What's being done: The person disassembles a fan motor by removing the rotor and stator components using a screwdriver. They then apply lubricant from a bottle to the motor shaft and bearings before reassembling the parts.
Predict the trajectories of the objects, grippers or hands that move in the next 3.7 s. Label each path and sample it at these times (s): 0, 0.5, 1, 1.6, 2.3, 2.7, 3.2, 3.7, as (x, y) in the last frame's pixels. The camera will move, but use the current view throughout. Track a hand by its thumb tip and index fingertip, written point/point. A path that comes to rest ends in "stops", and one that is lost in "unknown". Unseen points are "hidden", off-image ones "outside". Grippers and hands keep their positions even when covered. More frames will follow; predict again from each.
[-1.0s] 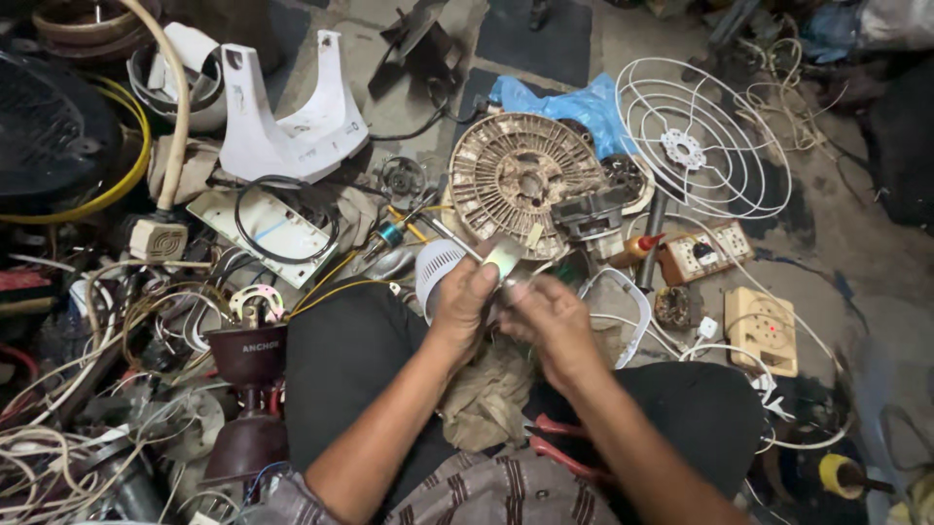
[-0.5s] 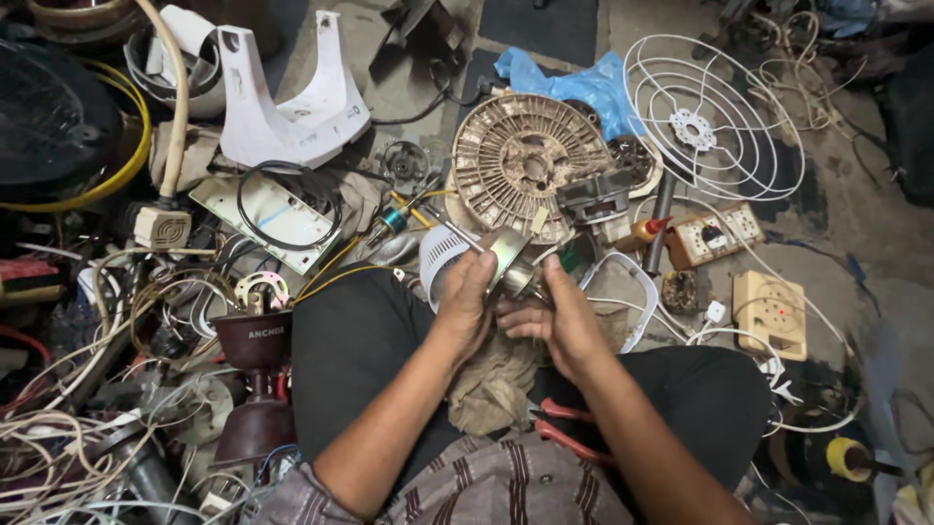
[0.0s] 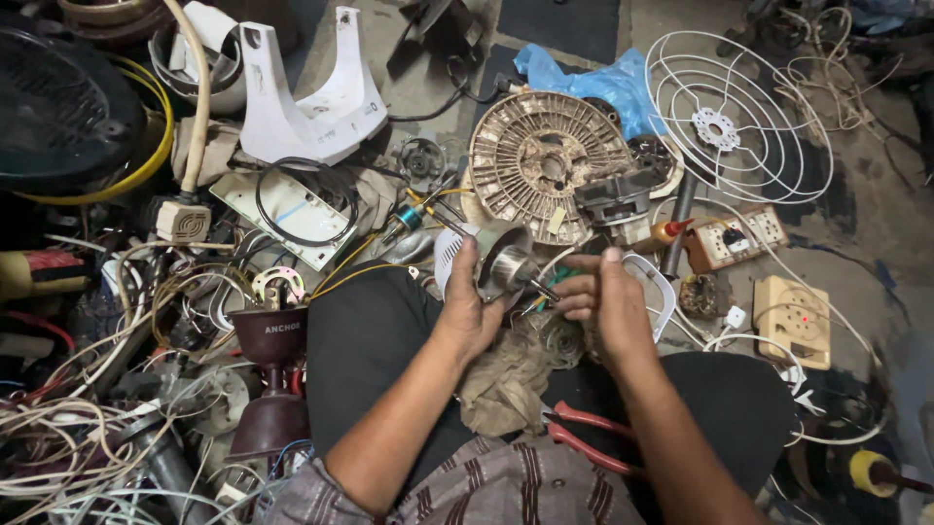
round metal motor end cover: (496, 254) (516, 252) (535, 261) (534, 264) (523, 264) (520, 262) (546, 275) (525, 279)
metal rotor with shaft: (512, 268) (532, 271) (548, 278) (548, 285) (548, 294) (549, 306) (560, 298) (548, 306)
left hand: (468, 242)/(502, 232) (501, 255)/(506, 232) (528, 263)/(523, 246) (542, 281)/(526, 244) (520, 260)/(515, 239) (517, 258)/(514, 236) (534, 270)/(543, 251) (498, 263)/(521, 256)
right hand: (613, 253)/(568, 264) (538, 270)/(528, 262) (539, 291)/(553, 264) (552, 293)/(542, 262) (547, 319)/(560, 275) (546, 327)/(564, 284) (558, 308)/(559, 279) (534, 325)/(560, 277)

